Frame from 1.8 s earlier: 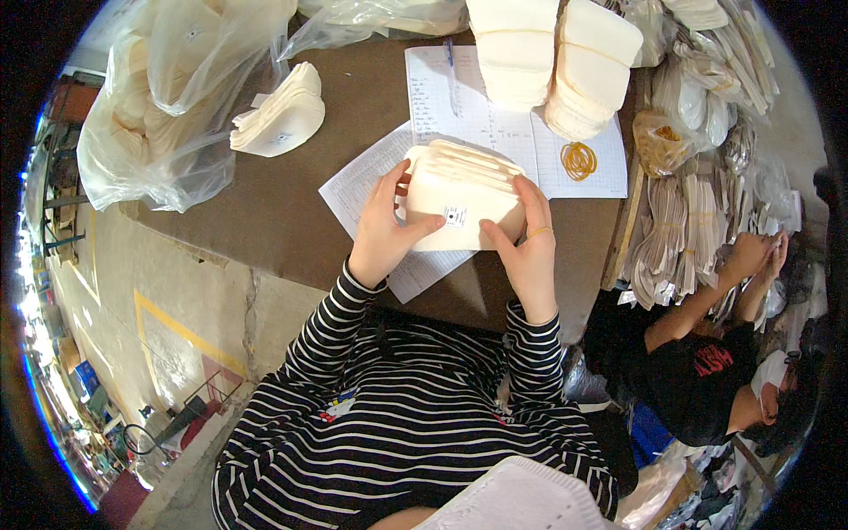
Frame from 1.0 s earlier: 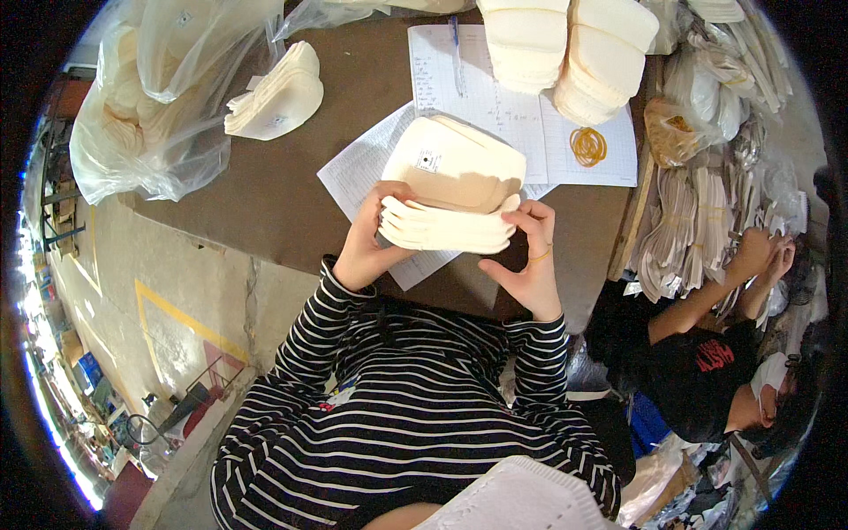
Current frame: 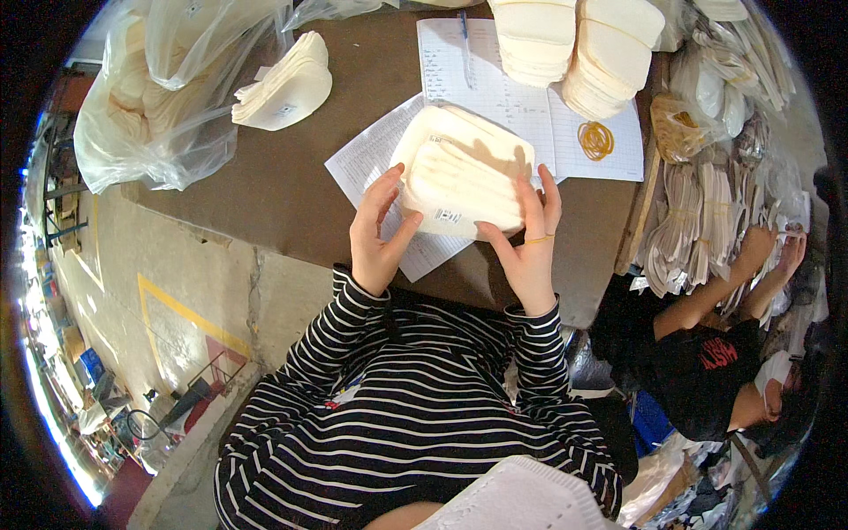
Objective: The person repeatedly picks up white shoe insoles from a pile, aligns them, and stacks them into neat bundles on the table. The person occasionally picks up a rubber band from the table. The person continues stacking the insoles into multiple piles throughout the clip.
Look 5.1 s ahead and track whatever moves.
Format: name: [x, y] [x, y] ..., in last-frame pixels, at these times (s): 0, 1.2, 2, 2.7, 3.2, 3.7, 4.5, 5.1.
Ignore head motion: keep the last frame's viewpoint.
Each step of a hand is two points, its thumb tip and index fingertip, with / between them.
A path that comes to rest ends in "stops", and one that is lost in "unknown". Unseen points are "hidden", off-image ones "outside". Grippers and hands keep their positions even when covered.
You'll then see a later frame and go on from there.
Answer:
bunch of white insoles: [461, 199] [463, 225] [452, 252] [450, 265] stops
left hand: [423, 220]/[399, 173] [430, 236]/[427, 208] [413, 255]/[411, 229] [433, 187]/[417, 142] [426, 199]/[420, 169] [426, 197]/[414, 156] [429, 200]/[421, 158] [418, 180]/[421, 161]
right hand: [482, 226]/[519, 175] [494, 248]/[508, 227] [488, 271]/[492, 242] [505, 208]/[528, 163] [525, 217]/[536, 196] [525, 210]/[535, 188] [514, 217]/[515, 195] [503, 222]/[507, 206]

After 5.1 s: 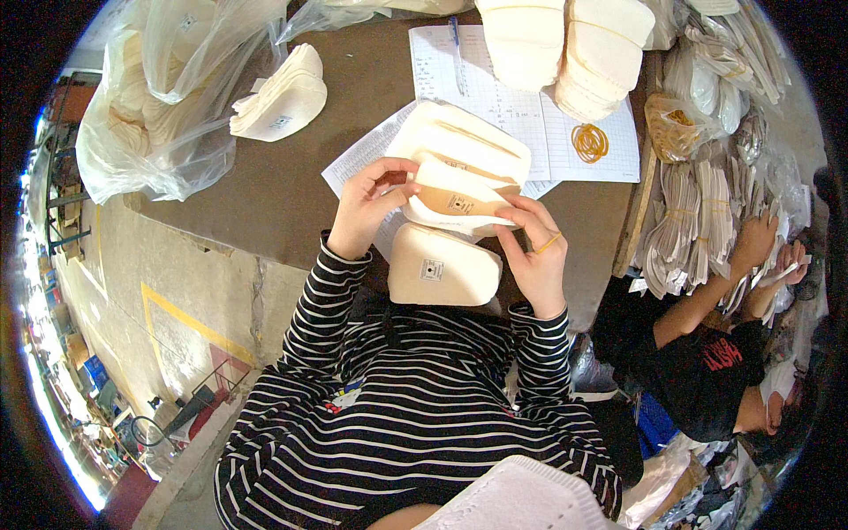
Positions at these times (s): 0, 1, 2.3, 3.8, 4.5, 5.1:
bunch of white insoles: [460, 204] [456, 223] [441, 267] [442, 269] [442, 269] hidden
bunch of white insoles: [464, 155] [464, 155] [464, 155] [464, 205] [454, 205] [441, 272]
left hand: [413, 188]/[416, 169] [437, 229]/[444, 192] [408, 276]/[385, 229] [422, 216]/[431, 191] [424, 207]/[425, 187] [401, 281]/[390, 236]
right hand: [499, 227]/[502, 211] [477, 241]/[474, 203] [476, 282]/[490, 241] [504, 230]/[511, 195] [492, 224]/[492, 203] [483, 276]/[486, 249]

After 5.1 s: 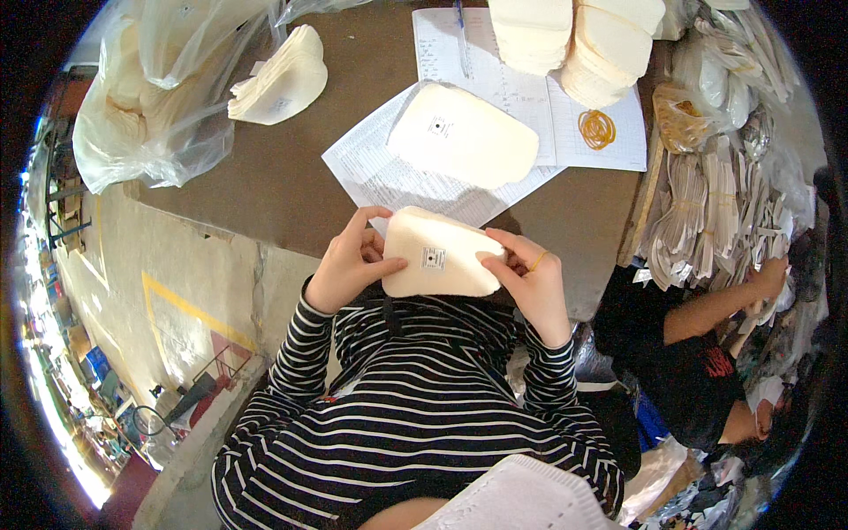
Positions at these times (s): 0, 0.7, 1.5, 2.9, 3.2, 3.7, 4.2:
bunch of white insoles: [464, 135] [468, 134] [456, 180] [456, 193] [457, 173] [456, 185] [442, 261]
left hand: [402, 266]/[392, 220] [427, 139]/[403, 91] [412, 191]/[410, 172] [410, 201]/[420, 182] [408, 186]/[407, 169] [407, 185]/[405, 170] [393, 257]/[387, 207]
right hand: [486, 262]/[489, 234] [490, 248]/[497, 194] [497, 198]/[510, 173] [490, 207]/[489, 176] [499, 198]/[501, 176] [502, 201]/[504, 184] [491, 263]/[494, 234]

